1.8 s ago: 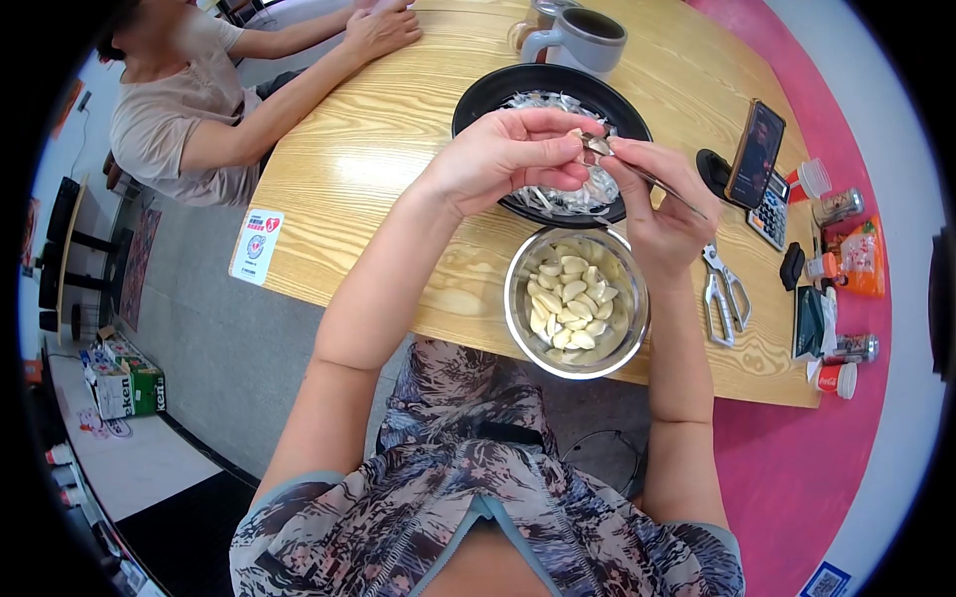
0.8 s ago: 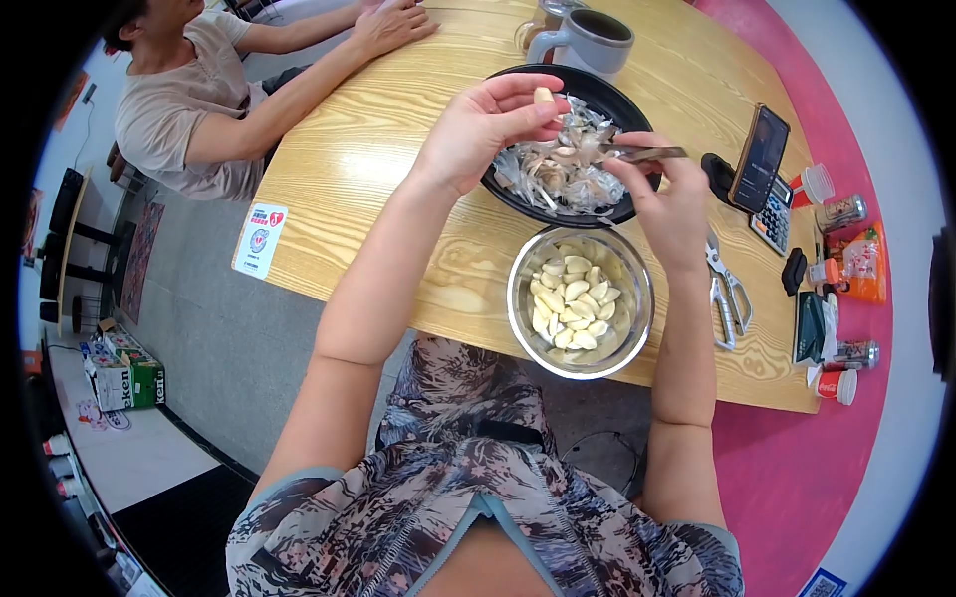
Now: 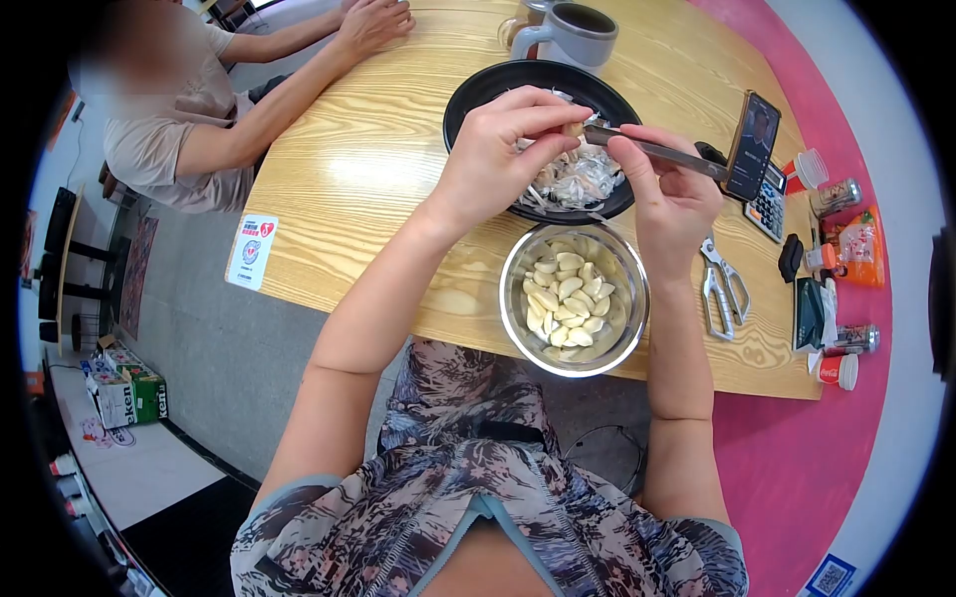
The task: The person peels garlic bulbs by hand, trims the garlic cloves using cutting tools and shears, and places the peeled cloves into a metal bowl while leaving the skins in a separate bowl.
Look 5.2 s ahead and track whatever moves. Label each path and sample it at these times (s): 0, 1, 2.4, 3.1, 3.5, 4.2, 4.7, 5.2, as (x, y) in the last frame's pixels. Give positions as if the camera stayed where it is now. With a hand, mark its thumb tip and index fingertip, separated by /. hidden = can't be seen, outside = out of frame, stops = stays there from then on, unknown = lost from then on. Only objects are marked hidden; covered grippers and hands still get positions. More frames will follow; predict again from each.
metal tweezer-style peeling tool: (654, 149) (664, 146) (659, 141) (630, 153) (660, 160) (658, 163) (682, 158) (649, 149)
garlic clove: (574, 130) (565, 118) (556, 100) (566, 108) (576, 120) (577, 125) (579, 121) hidden
left hand: (568, 140)/(588, 117) (570, 133)/(579, 101) (538, 95)/(559, 80) (548, 97)/(565, 91) (559, 111)/(581, 113) (561, 116)/(584, 119) (566, 118)/(581, 116) (529, 119)/(542, 107)
right hand: (614, 147)/(625, 129) (624, 141)/(639, 124) (622, 140)/(635, 124) (601, 165)/(611, 150) (620, 151)/(636, 130) (618, 152)/(628, 135) (647, 151)/(657, 131) (621, 150)/(627, 141)

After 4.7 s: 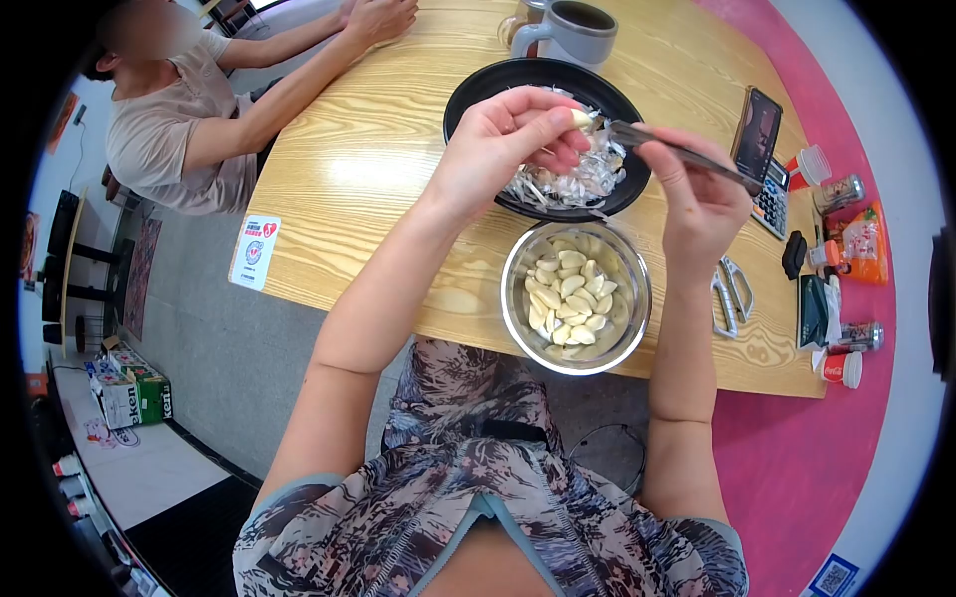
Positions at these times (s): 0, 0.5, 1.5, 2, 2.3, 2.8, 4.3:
metal tweezer-style peeling tool: (681, 154) (649, 145) (645, 149) (650, 151) (631, 165) (629, 172) (645, 158)
plump garlic clove: hidden hidden (567, 118) (579, 133) (572, 137) (572, 123) (569, 121)
left hand: (565, 115)/(580, 113) (528, 117)/(542, 105) (567, 124)/(553, 115) (567, 138)/(575, 124) (562, 141)/(570, 126) (563, 129)/(567, 115) (579, 129)/(588, 125)
right hand: (646, 147)/(656, 127) (621, 147)/(627, 138) (612, 161)/(623, 145) (610, 150)/(622, 132) (600, 156)/(609, 139) (597, 159)/(605, 148) (610, 151)/(616, 138)

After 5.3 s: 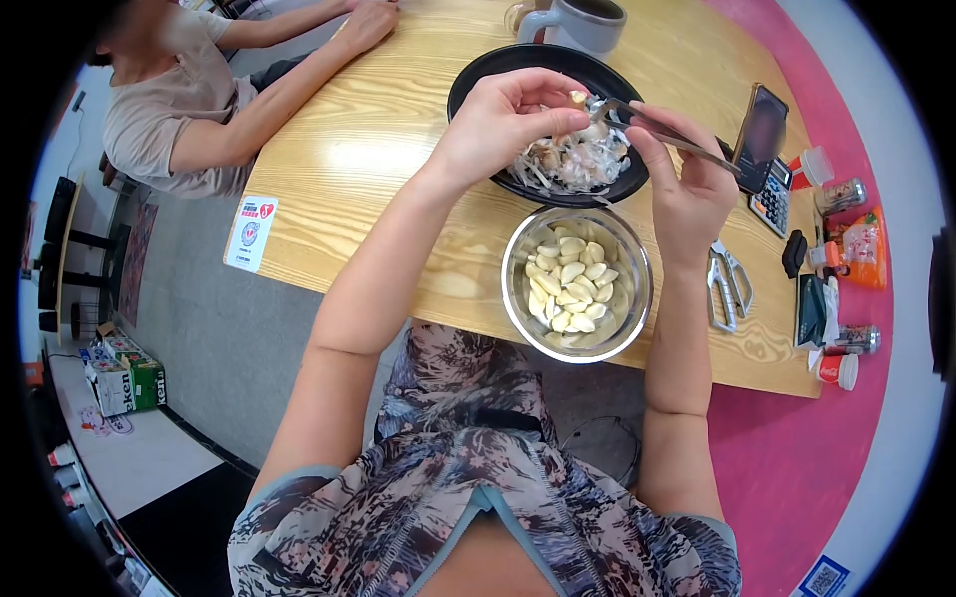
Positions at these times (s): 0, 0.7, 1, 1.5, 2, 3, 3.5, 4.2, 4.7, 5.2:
metal tweezer-style peeling tool: (669, 136) (668, 148) (681, 147) (647, 137) (664, 149) (667, 146) (659, 150) (656, 151) (643, 149) (672, 137)
plump garlic clove: (577, 100) (575, 110) (553, 82) (557, 82) (582, 114) (580, 109) (580, 115) (591, 107) (540, 65) (586, 107)
left hand: (578, 117)/(584, 95) (585, 123)/(585, 106) (567, 94)/(562, 84) (568, 91)/(571, 78) (585, 131)/(590, 108) (580, 125)/(587, 104) (584, 133)/(588, 112) (579, 110)/(584, 104) (531, 62)/(546, 68) (586, 123)/(582, 100)
right hand: (626, 134)/(638, 113) (628, 140)/(636, 125) (643, 139)/(652, 123) (627, 137)/(632, 122) (627, 138)/(635, 123) (624, 134)/(637, 113) (617, 140)/(629, 120) (617, 142)/(624, 129) (610, 148)/(616, 136) (635, 133)/(647, 112)

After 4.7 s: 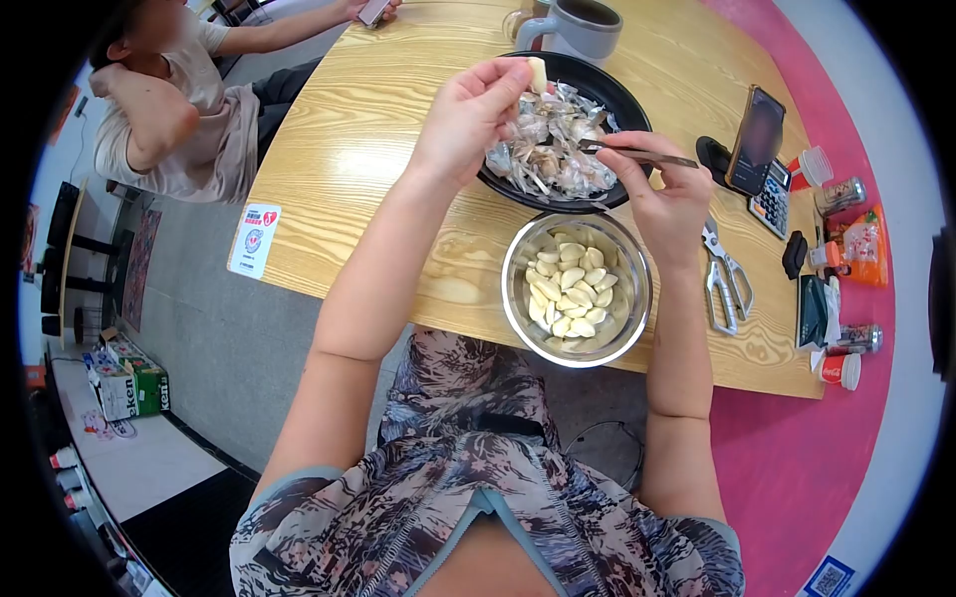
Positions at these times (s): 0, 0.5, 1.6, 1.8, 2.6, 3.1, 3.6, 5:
metal tweezer-style peeling tool: (639, 154) (667, 141) (676, 145) (677, 144) (664, 155) (674, 151) (677, 147) (670, 138)
plump garlic clove: (536, 73) (582, 114) (586, 112) (591, 118) (584, 108) (578, 110) (567, 98) (572, 103)
left hand: (528, 70)/(543, 76) (582, 130)/(578, 106) (584, 130)/(591, 101) (593, 137)/(597, 107) (575, 129)/(590, 92) (591, 136)/(591, 105) (571, 100)/(573, 84) (565, 99)/(581, 84)
right hand: (607, 154)/(612, 142) (630, 139)/(642, 117) (630, 143)/(645, 123) (636, 138)/(652, 118) (621, 147)/(632, 131) (636, 143)/(647, 127) (641, 139)/(650, 127) (633, 136)/(645, 118)

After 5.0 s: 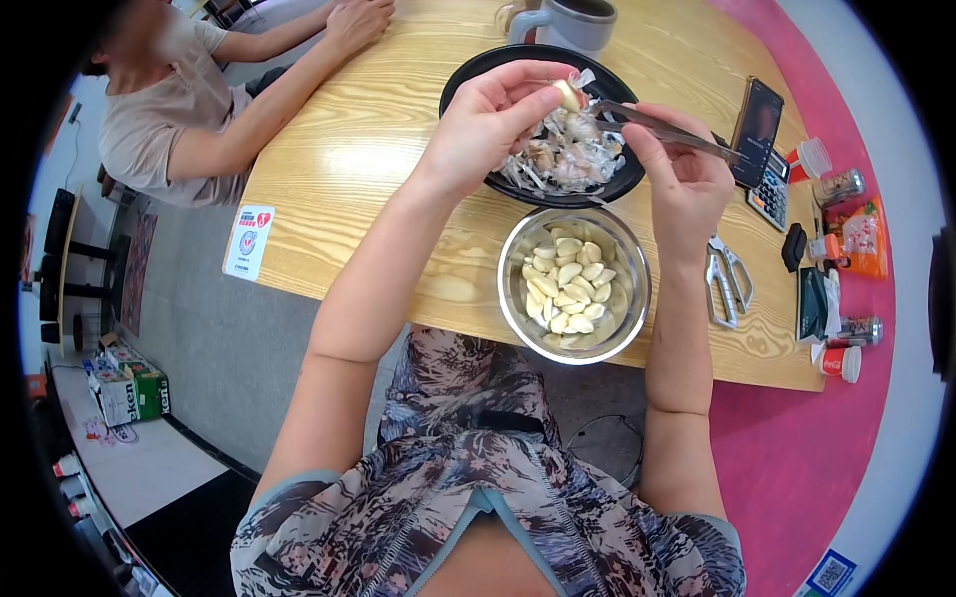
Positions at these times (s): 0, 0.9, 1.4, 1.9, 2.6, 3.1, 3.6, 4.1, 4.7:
metal tweezer-style peeling tool: (668, 130) (684, 139) (676, 127) (681, 129) (639, 134) (633, 132) (636, 133) (658, 131) (655, 132)
plump garlic clove: (566, 96) (581, 105) (582, 110) (598, 147) hidden hidden hidden hidden hidden
left hand: (559, 92)/(575, 76) (576, 115)/(575, 103) (577, 126)/(583, 98) (581, 151)/(596, 128) (556, 129)/(569, 116) (547, 91)/(553, 80) (556, 106)/(577, 87) (542, 131)/(542, 89) (559, 122)/(570, 88)
right hand: (629, 129)/(641, 110) (652, 129)/(661, 114) (639, 122)/(650, 105) (649, 120)/(655, 111) (604, 145)/(612, 132) (598, 140)/(608, 125) (595, 137)/(604, 114) (619, 130)/(629, 115) (615, 130)/(625, 115)

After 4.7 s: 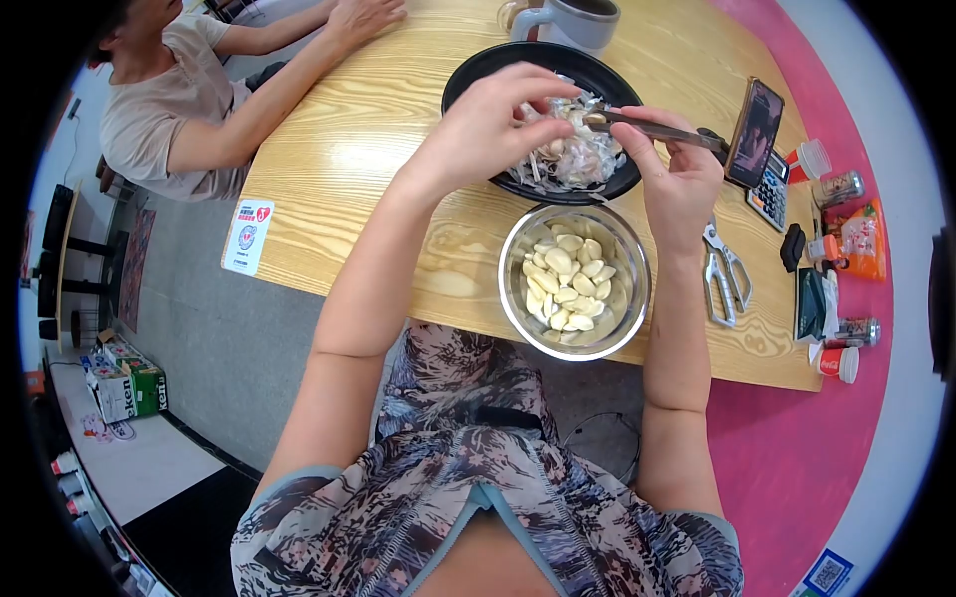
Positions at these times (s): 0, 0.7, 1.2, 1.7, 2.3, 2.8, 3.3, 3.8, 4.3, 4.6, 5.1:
metal tweezer-style peeling tool: (657, 130) (668, 138) (662, 142) (656, 150) (686, 141) (666, 133) (689, 132) (675, 133) (683, 133) (689, 132) (673, 137)
slender garlic clove: (568, 110) (587, 116) (586, 114) (586, 107) (557, 86) (588, 112) (581, 103) (589, 113) (587, 110) (570, 87) (587, 109)
left hand: (561, 119)/(572, 85) (579, 120)/(594, 109) (580, 123)/(592, 108) (583, 119)/(595, 113) (548, 80)/(568, 82) (582, 120)/(593, 105) (578, 111)/(594, 95) (581, 120)/(596, 103) (579, 116)/(594, 99) (566, 90)/(583, 77) (587, 124)/(605, 97)
right hand: (617, 127)/(627, 112) (622, 130)/(635, 108) (620, 132)/(630, 113) (616, 135)/(627, 115) (646, 129)/(661, 111) (630, 127)/(642, 110) (655, 119)/(665, 107) (637, 126)/(647, 110) (655, 119)/(656, 110) (661, 115)/(664, 109) (632, 131)/(649, 110)

